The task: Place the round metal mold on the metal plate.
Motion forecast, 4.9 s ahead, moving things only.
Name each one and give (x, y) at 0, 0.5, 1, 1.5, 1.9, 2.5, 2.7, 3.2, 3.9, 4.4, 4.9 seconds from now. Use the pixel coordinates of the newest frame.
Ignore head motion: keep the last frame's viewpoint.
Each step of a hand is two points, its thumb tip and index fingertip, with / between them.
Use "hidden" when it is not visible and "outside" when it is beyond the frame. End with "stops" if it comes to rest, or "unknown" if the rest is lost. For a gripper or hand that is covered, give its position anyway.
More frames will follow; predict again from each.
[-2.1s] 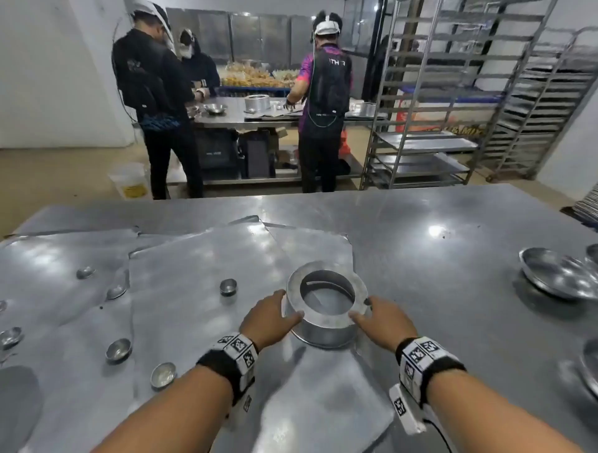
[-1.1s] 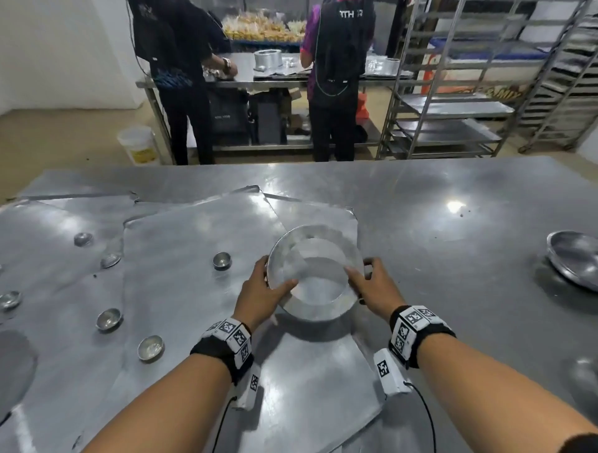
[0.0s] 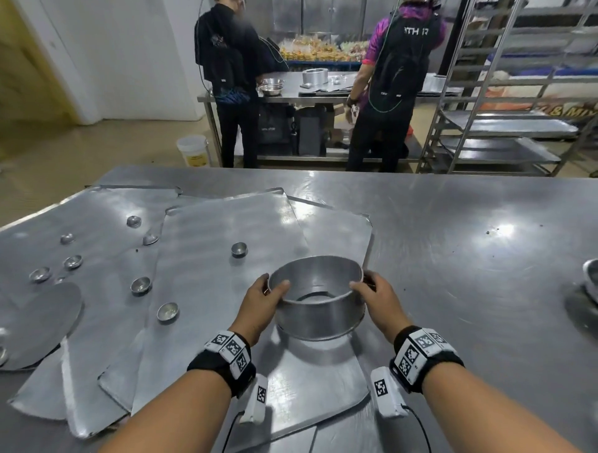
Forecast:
round metal mold ring: (318, 297) (321, 310) (322, 309) (346, 309) stops
flat round metal disc: (37, 324) (37, 324) (37, 324) (37, 324) (37, 324) (42, 323) (45, 323) (50, 309) (10, 291) (33, 297) (102, 284)
left hand: (287, 279)/(286, 280) (296, 323)/(287, 294) (289, 329)/(273, 298) (136, 332)/(133, 329) (17, 353)/(17, 349) (15, 324)/(5, 313) (20, 320)/(11, 314) (17, 308)/(10, 313) outside outside (66, 288)/(62, 270)
right hand: (351, 282)/(353, 273) (355, 328)/(355, 298) (346, 312)/(353, 290) (167, 302)/(175, 294) (59, 316)/(75, 308) (66, 319)/(86, 306) (68, 319)/(82, 309) (79, 289)/(92, 283) (55, 271)/(66, 268) (72, 285)/(75, 265) (138, 272)/(146, 253)

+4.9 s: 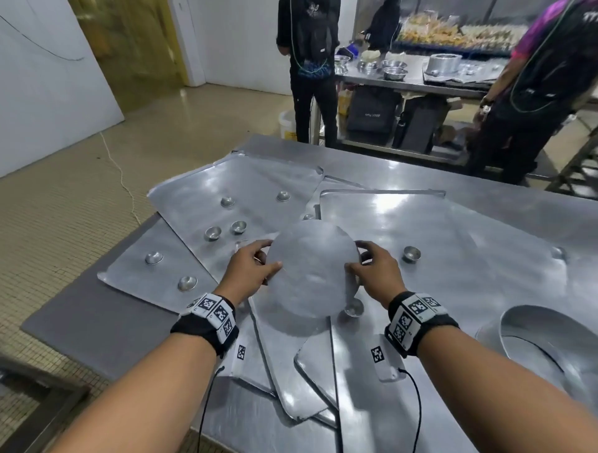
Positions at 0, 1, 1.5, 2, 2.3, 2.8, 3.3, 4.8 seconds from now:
round metal mold ring: (551, 350) (551, 350) (551, 350) (551, 350) (551, 350) (513, 362) (591, 387) outside
flat round metal disc: (313, 268) (560, 329) (573, 361) (563, 368) (562, 379) (567, 382) outside outside
left hand: (280, 263)/(276, 244) (522, 304)/(507, 281) (534, 327)/(523, 314) (522, 337)/(505, 325) (524, 343)/(515, 316) (514, 347)/(514, 322) outside outside
right hand: (349, 264)/(353, 244) outside outside outside outside outside outside outside

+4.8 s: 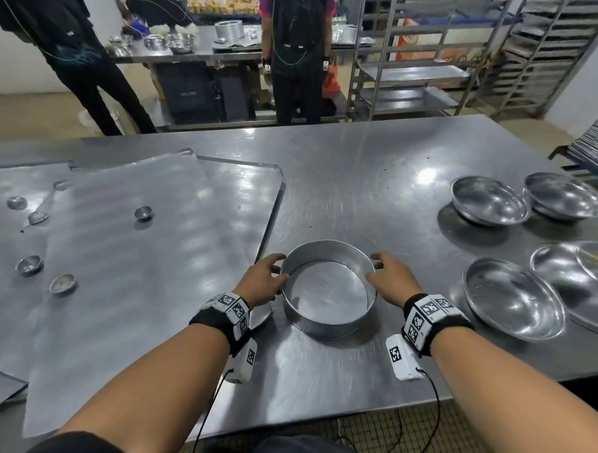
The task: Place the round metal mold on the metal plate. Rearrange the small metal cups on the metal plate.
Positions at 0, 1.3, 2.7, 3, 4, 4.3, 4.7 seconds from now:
round metal mold ring: (328, 289) (298, 283) (298, 283) (298, 283) hidden hidden hidden
flat round metal disc: (326, 291) (276, 280) hidden hidden hidden hidden hidden
small metal cup: (29, 265) (29, 265) (25, 266) (13, 279) outside outside outside
small metal cup: (63, 285) (63, 285) (68, 283) (65, 285) (24, 313) outside outside
left hand: (289, 274)/(287, 255) (25, 328)/(27, 325) (33, 270)/(28, 265) (23, 281)/(20, 277) outside outside outside
right hand: (368, 274)/(370, 258) (92, 288)/(97, 281) (55, 294)/(72, 274) (50, 297)/(71, 276) (10, 326)/(22, 303) outside outside

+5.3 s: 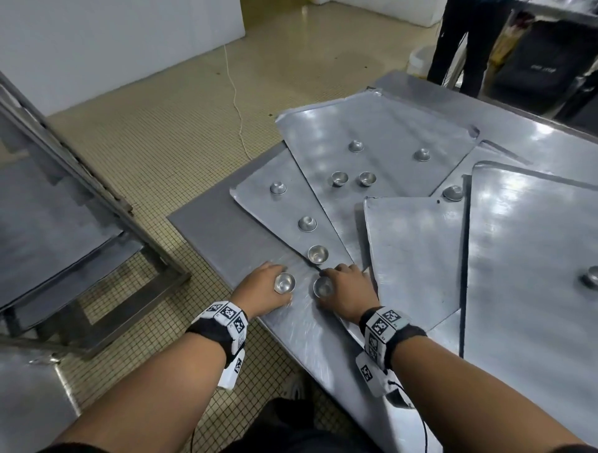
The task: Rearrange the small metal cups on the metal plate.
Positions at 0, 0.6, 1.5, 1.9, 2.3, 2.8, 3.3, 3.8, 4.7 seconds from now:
small metal cup: (307, 223) (307, 223) (309, 222) (306, 223) (298, 226) (292, 230) (290, 252) (286, 291) (266, 250)
small metal cup: (318, 254) (318, 254) (326, 244) (330, 245) (331, 244) (331, 245) (331, 262) (324, 291) (307, 257)
left hand: (291, 296)/(285, 266) (299, 242)/(295, 226) (307, 227)/(310, 215) (308, 230)/(305, 218) (300, 233)/(299, 223) (299, 239)/(294, 216) (302, 262)/(295, 245) (297, 303)/(290, 275) (272, 260)/(271, 238)
right hand: (318, 295)/(321, 272) (325, 259)/(333, 244) (318, 249)/(323, 234) (322, 253)/(329, 240) (323, 252)/(329, 243) (320, 253)/(329, 250) (321, 272)/(330, 257) (317, 304)/(322, 284) (297, 267)/(308, 252)

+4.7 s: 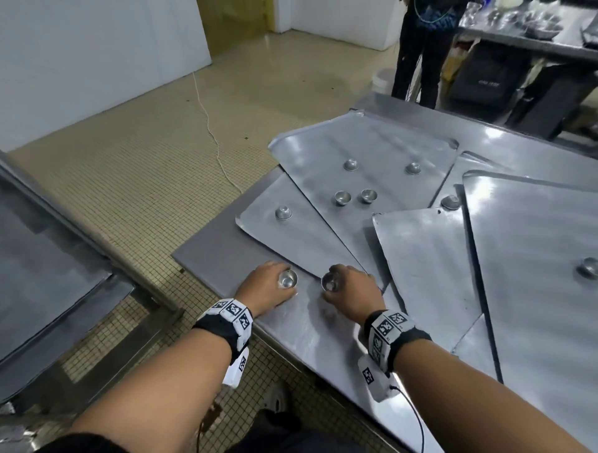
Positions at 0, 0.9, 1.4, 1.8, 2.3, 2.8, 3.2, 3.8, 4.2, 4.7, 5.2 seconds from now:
small metal cup: (287, 278) (296, 246) (295, 247) (295, 247) (295, 247) (295, 247) (295, 247) hidden hidden hidden hidden
small metal cup: (331, 281) (339, 264) (331, 256) (332, 255) (331, 254) (332, 254) (332, 255) (332, 256) (332, 254) (334, 249) (334, 250)
small metal cup: (283, 213) (283, 213) (284, 211) (291, 218) (294, 223) (285, 220) (283, 225) (293, 239) (295, 245) (304, 238) (305, 237)
left hand: (297, 288)/(290, 266) (303, 255)/(303, 234) (282, 215)/(282, 198) (288, 222)/(289, 213) (295, 225)/(296, 216) (285, 226)/(283, 214) (284, 233)/(285, 217) (296, 249)/(298, 230) (296, 256)/(301, 234) (306, 246)/(308, 229) (320, 216)/(319, 202)
right hand: (323, 292)/(329, 275) (327, 265)/(337, 267) (320, 263)/(327, 253) (320, 262)/(327, 250) (320, 261)/(328, 248) (320, 262)/(328, 251) (321, 264)/(328, 251) (320, 263)/(329, 251) (317, 262)/(328, 251) (323, 254)/(336, 242) (357, 214)/(367, 212)

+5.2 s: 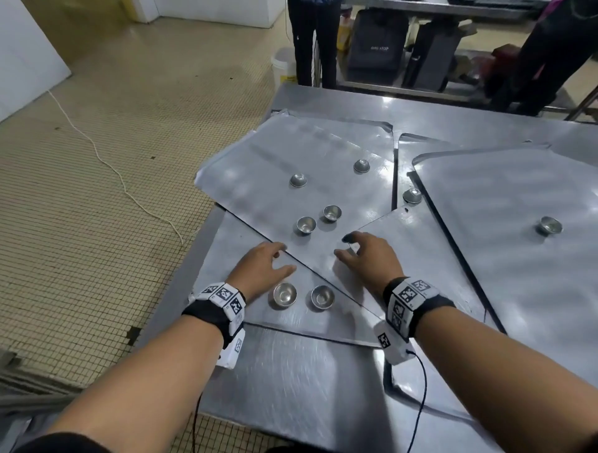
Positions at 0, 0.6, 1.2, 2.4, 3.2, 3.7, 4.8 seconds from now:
small metal cup: (306, 225) (306, 224) (302, 228) (284, 288) (286, 290) (288, 263) (296, 243)
small metal cup: (332, 214) (333, 212) (332, 217) (326, 288) (322, 292) (323, 265) (322, 250)
left hand: (295, 265)/(286, 246) (312, 234)/(301, 211) (312, 236)/(302, 224) (291, 304)/(292, 284) (288, 305)/(290, 288) (292, 274)/(289, 266) (302, 252)/(300, 229)
right hand: (336, 250)/(343, 241) (329, 224)/(336, 204) (331, 221)/(334, 211) (315, 294)/(326, 275) (313, 300)/(320, 288) (317, 276)/(322, 268) (315, 255)/(324, 237)

